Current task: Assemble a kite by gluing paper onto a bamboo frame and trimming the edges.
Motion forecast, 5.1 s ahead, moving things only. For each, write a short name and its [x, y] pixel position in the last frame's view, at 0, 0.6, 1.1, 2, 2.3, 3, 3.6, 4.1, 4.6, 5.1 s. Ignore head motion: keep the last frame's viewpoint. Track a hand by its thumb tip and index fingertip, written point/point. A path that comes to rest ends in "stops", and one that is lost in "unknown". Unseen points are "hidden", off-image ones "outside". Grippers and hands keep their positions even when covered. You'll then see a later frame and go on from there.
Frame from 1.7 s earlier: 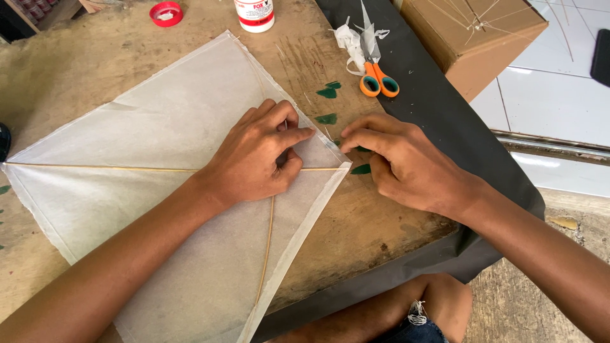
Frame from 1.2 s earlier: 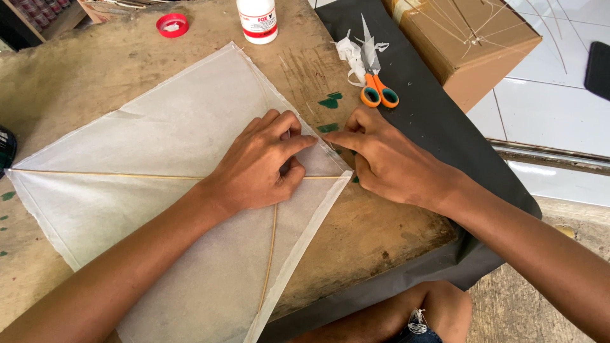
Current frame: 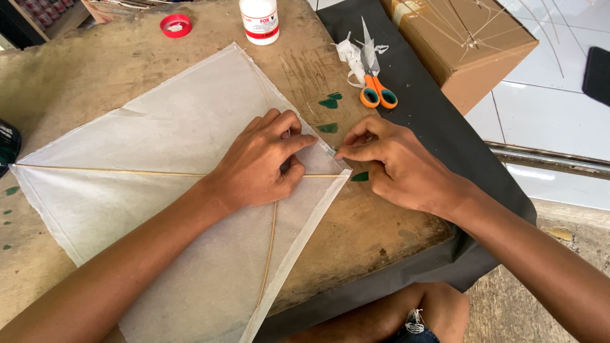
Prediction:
white paper kite with bamboo frame: [200, 177] [202, 178] [205, 179] [202, 201] [220, 234] [265, 221] [267, 205] [265, 208] [261, 211] [258, 211]
left hand: [293, 155]/[316, 141] [292, 156]/[316, 142] [299, 157]/[316, 142] [301, 189]/[295, 177] [306, 181]/[310, 169] [167, 114]/[169, 103] [158, 113]/[173, 107] [158, 117]/[176, 110] [158, 115]/[170, 108] [159, 117]/[164, 106]
right hand: [381, 159]/[335, 155] [385, 169]/[343, 169] [377, 165]/[355, 150] [374, 153]/[356, 128] [369, 138]/[346, 110] [211, 114]/[197, 99] [195, 119]/[182, 100] [198, 118]/[180, 95] [188, 119]/[173, 90] [184, 116]/[164, 82]

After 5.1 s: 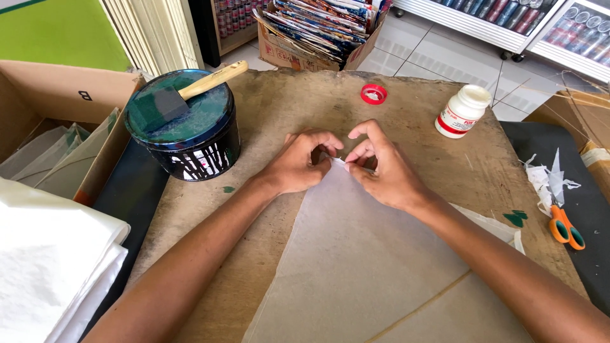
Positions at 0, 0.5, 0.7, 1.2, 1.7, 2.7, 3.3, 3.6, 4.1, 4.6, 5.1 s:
white paper kite with bamboo frame: [391, 284] [373, 267] [374, 266] [375, 265] [375, 269] stops
left hand: [330, 162]/[339, 155] [305, 147]/[318, 141] [302, 144]/[315, 141] [304, 146]/[314, 143] [303, 149]/[314, 145] [307, 153]/[317, 150] [299, 152]/[316, 153] [300, 153]/[316, 154] [301, 154]/[314, 158] stops
right hand: [352, 169]/[350, 137] [329, 157]/[327, 127] [330, 158]/[327, 128] [330, 159]/[326, 133] [329, 160]/[325, 138] [338, 162]/[324, 138] stops

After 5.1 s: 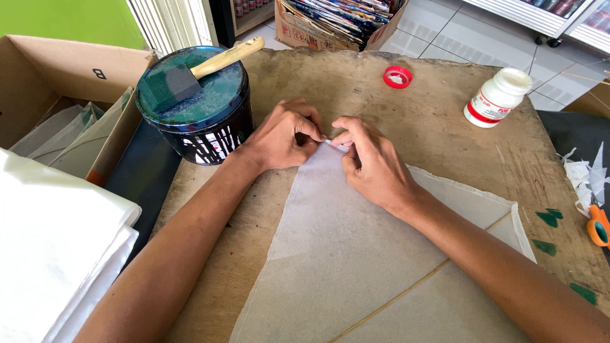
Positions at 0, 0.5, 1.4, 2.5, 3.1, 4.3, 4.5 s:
left hand: [314, 141]/[324, 146] [313, 141]/[322, 147] [309, 140]/[324, 144] [307, 137]/[315, 140] [303, 134]/[320, 121] [314, 141]/[323, 125] [317, 149]/[326, 129]

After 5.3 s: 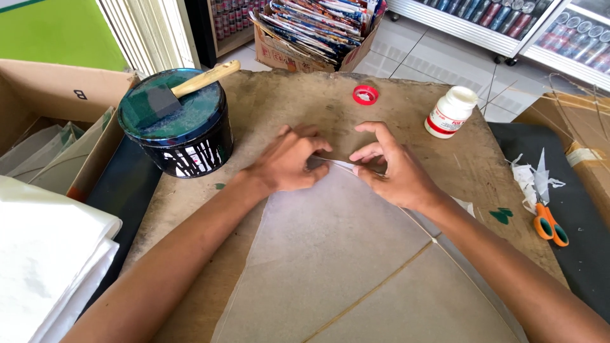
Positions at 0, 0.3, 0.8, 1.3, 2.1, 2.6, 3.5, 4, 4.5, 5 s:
left hand: [327, 166]/[328, 155] [338, 167]/[339, 158] [337, 168]/[339, 160] [335, 165]/[337, 163] [334, 163]/[335, 161] [334, 165]/[330, 164] [333, 166]/[333, 166] [333, 165]/[336, 168] [322, 166]/[330, 159] [320, 161]/[327, 161]
right hand: [358, 173]/[355, 130] [353, 172]/[352, 139] [356, 171]/[350, 150] [358, 172]/[356, 143] [355, 174]/[359, 141] [352, 180]/[354, 145] [358, 176]/[356, 145] [358, 174]/[353, 148] stops

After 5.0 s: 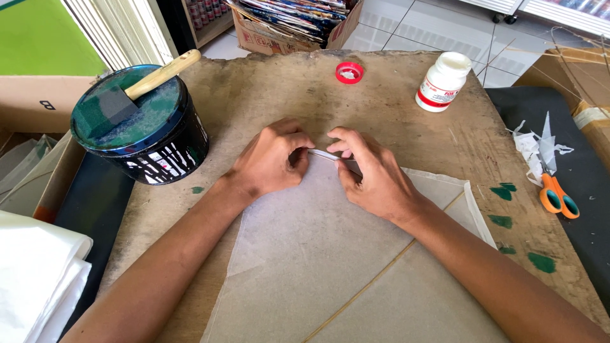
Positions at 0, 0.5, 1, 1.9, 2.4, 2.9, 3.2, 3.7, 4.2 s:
left hand: [302, 153]/[309, 152] [305, 153]/[309, 156] [304, 154]/[311, 158] [303, 156]/[312, 161] [305, 158]/[310, 163] [299, 158]/[305, 165] [291, 156]/[301, 161] [290, 161]/[313, 157] [303, 171]/[311, 165]

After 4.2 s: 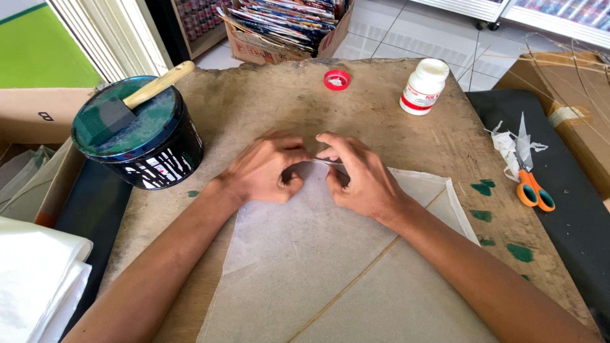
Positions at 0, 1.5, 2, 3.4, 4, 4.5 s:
left hand: [295, 174]/[302, 169] [325, 171]/[330, 164] [308, 171]/[328, 164] [318, 167]/[320, 167] stops
right hand: [333, 168]/[317, 140] [347, 179]/[345, 141] [352, 175]/[349, 138] [351, 176]/[346, 145] [349, 175]/[342, 149] [349, 174]/[340, 151]

